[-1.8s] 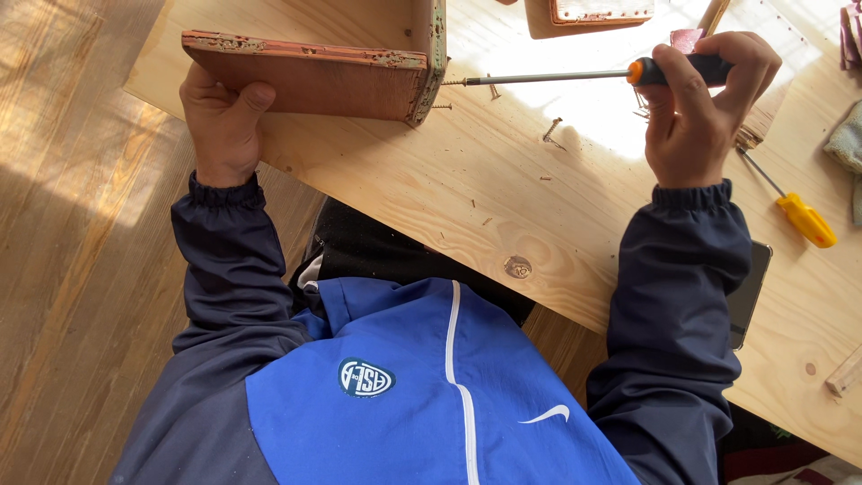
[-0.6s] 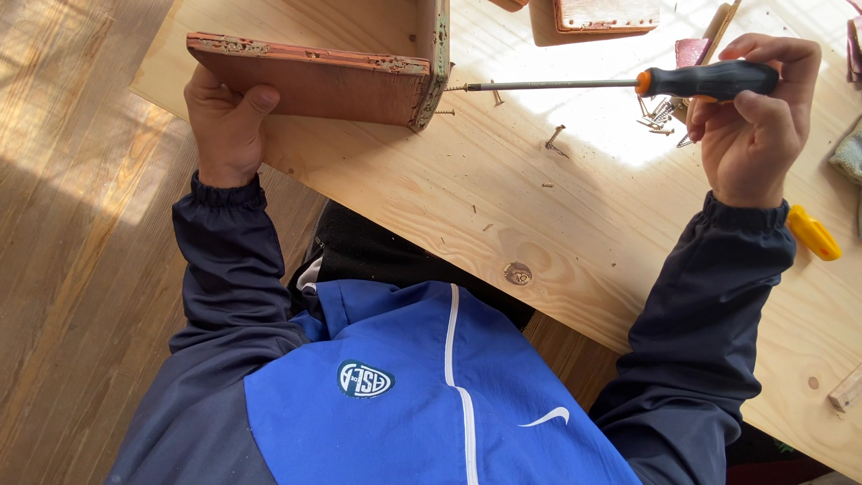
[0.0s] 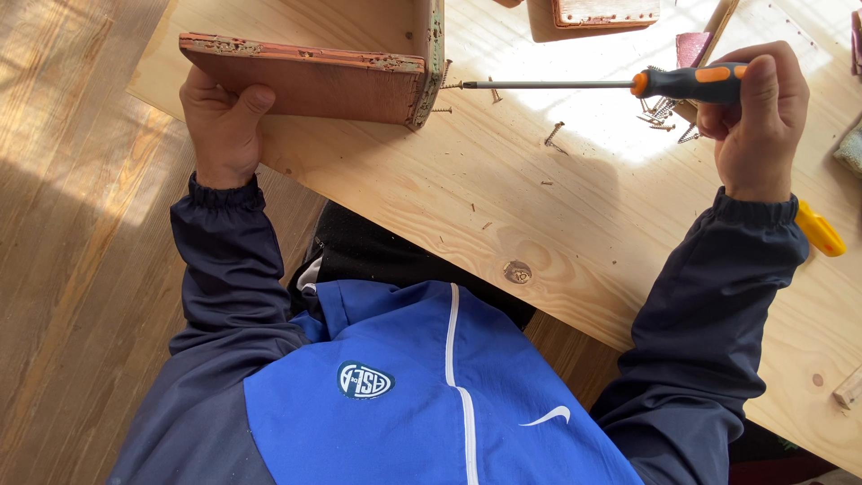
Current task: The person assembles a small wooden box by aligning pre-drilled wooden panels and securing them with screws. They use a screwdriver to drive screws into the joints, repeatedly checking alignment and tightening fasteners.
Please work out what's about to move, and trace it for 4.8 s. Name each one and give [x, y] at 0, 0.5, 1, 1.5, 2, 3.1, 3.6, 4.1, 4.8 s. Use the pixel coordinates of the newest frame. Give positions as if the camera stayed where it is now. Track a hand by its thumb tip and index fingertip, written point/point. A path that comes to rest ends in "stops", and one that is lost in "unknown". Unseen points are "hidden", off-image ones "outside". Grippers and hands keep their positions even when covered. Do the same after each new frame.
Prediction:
black and orange screwdriver: [633, 84] [632, 81] [632, 83] [632, 82] [630, 82] [632, 82] [642, 83] [644, 87] [602, 69]
right hand: [757, 62]/[724, 72] [749, 73]/[749, 56] [778, 74]/[731, 78] [748, 66]/[733, 62] [729, 82]/[737, 61] [721, 97]/[739, 60] [738, 101]/[767, 67] [752, 103]/[767, 71] [682, 74]/[683, 60]

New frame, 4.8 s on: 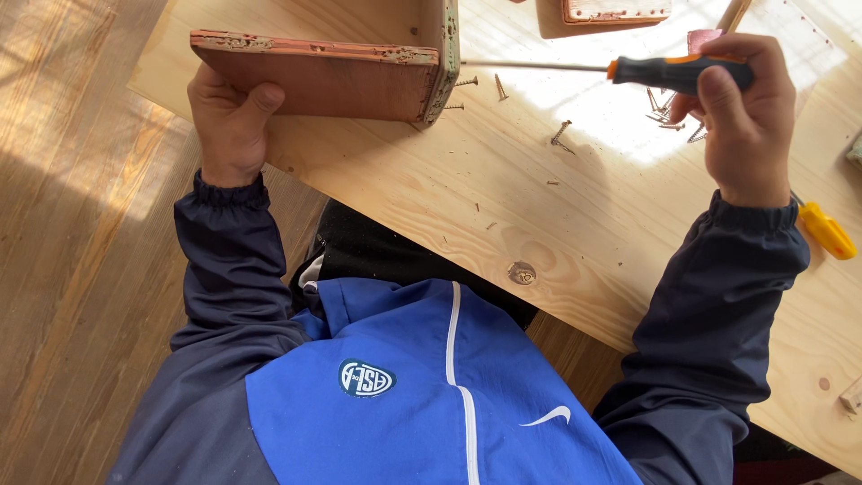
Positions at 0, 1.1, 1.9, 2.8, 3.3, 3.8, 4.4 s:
black and orange screwdriver: [610, 70] [589, 125] stops
partly assembled wooden box: [442, 51] [440, 30] [442, 34] [446, 37] [447, 34] [449, 36] [449, 45]
long metal screw: [467, 82] [466, 83] [466, 90] [473, 94] [481, 93] [487, 93] [478, 106]
left hand: [279, 88]/[261, 51] [275, 85]/[268, 53] [282, 89]/[269, 57] [282, 88]/[268, 56] [284, 89]/[269, 58] [284, 89]/[270, 58] [276, 98]/[273, 64]
right hand: [692, 75]/[693, 61] [470, 83]/[471, 76] [465, 84]/[469, 87] [468, 90]/[475, 97] [464, 97]/[475, 90] [485, 81]/[493, 91] [476, 102]/[474, 103]

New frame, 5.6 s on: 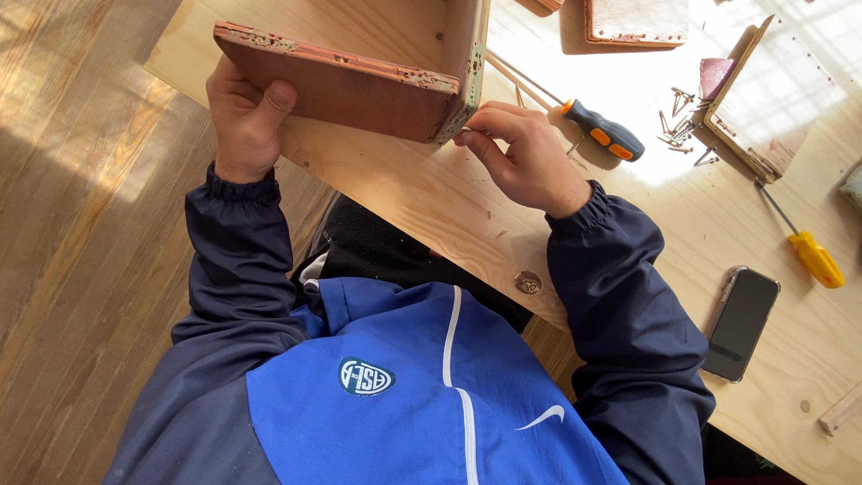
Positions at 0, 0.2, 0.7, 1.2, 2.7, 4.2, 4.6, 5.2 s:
reddish-brown plywood panel: [339, 85] [339, 83] [337, 84] [341, 84] [336, 86] [350, 90] [349, 94] [336, 52]
left hand: [288, 88]/[282, 47] [287, 86]/[280, 46] [287, 87]/[282, 48] [289, 83]/[286, 43] [288, 88]/[280, 46] [300, 94]/[301, 62] [302, 95]/[305, 66] [276, 17]/outside
right hand: [462, 134]/[458, 141] [460, 130]/[457, 140] [466, 134]/[457, 143] [469, 127]/[463, 132] [479, 123]/[492, 142] [550, 140]/[568, 109] [560, 127]/[580, 104] [582, 107]/[601, 92]

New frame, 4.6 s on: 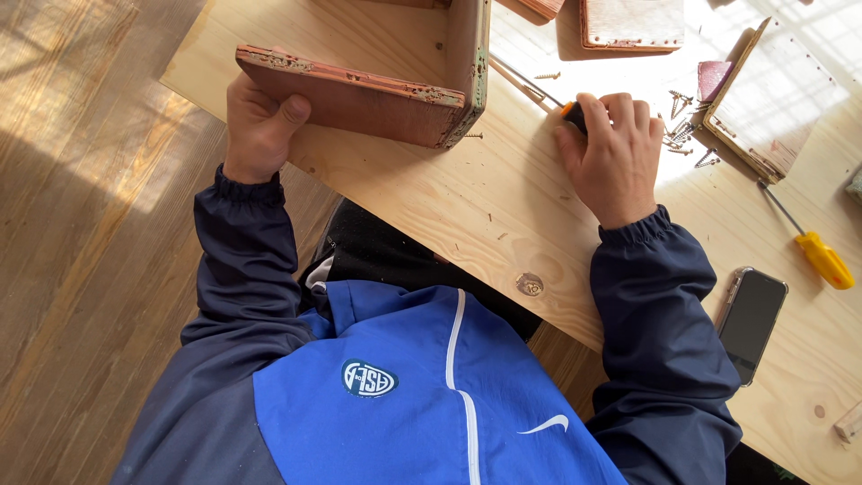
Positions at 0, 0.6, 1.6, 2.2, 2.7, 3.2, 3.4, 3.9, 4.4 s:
reddish-brown plywood panel: [352, 98] [337, 60] stops
partly assembled wooden box: [467, 59] [463, 60] [463, 60] [465, 57] [469, 54] [488, 55] stops
long metal screw: hidden hidden [480, 109] [478, 117] [474, 119] [475, 123] [472, 125] [474, 129] [478, 131]
left hand: [306, 100]/[310, 73] [282, 28]/[268, 11] [464, 130]/[442, 27] [481, 131]/[474, 54] [479, 130]/[475, 58] [492, 146]/[491, 50] [487, 157]/[504, 78] [477, 151]/[506, 84] [511, 142]/[496, 92]
right hand: [559, 129]/[578, 106] [580, 109]/[598, 94] [497, 112]/[492, 115] [493, 119]/[489, 124] [489, 119]/[482, 124] [491, 127]/[486, 119] [490, 130]/[488, 126] [473, 148]/[490, 136] [469, 140]/[481, 141]

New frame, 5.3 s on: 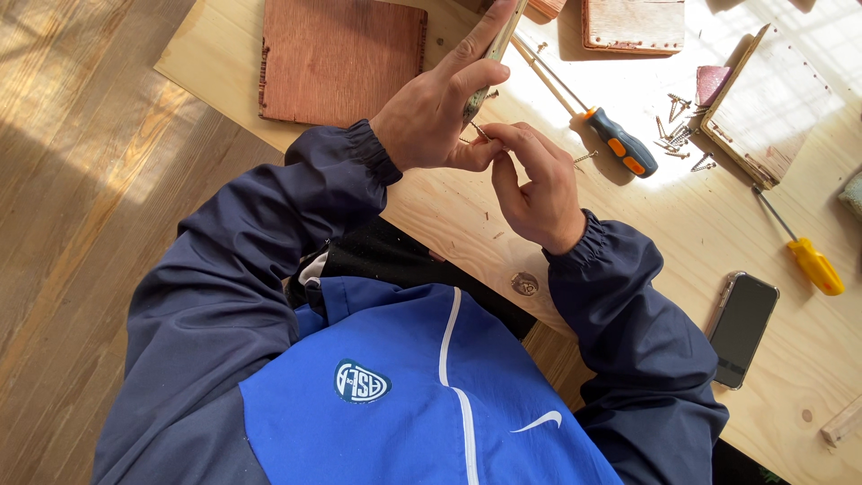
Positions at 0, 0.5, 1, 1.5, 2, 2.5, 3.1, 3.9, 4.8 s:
black and orange screwdriver: [587, 112] [592, 115] [616, 137] [612, 216] [602, 215] [607, 213] [605, 210] [603, 212] [599, 224]
left hand: [513, 142]/[503, 81] [514, 144]/[505, 81] [513, 134]/[500, 79] [512, 140]/[502, 79] [506, 147]/[502, 78] [497, 138]/[502, 80] [491, 135]/[501, 80] [487, 134]/[500, 132] [471, 114]/[482, 122]
right hand: [506, 150]/[482, 137] [590, 142]/[619, 114] [621, 162]/[634, 141] [623, 234]/[634, 212] [615, 235]/[625, 212] [618, 230]/[631, 210] [616, 229]/[628, 207] [616, 229]/[628, 209] [605, 237]/[622, 226]

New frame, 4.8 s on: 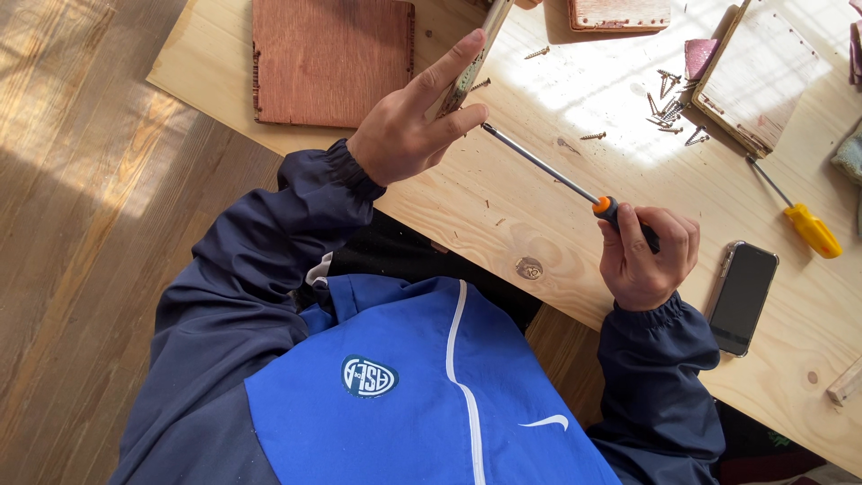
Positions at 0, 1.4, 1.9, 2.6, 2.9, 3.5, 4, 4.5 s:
black and orange screwdriver: [598, 203] [593, 223] [593, 226] [603, 214] [598, 217] [600, 216] [617, 207] [606, 211]
left hand: [464, 103]/[476, 111] [478, 85]/[482, 17] [478, 86]/[479, 17] [479, 92]/[481, 20] [477, 92]/[481, 18] [479, 95]/[479, 18] [479, 97]/[479, 21] [477, 105]/[479, 21]
right hand: [604, 216]/[620, 204] [609, 242]/[611, 225] [617, 242]/[592, 240] [599, 223]/[622, 209] [594, 234]/[607, 225] [606, 219]/[621, 220] [603, 217]/[638, 210] [590, 240]/[601, 234]

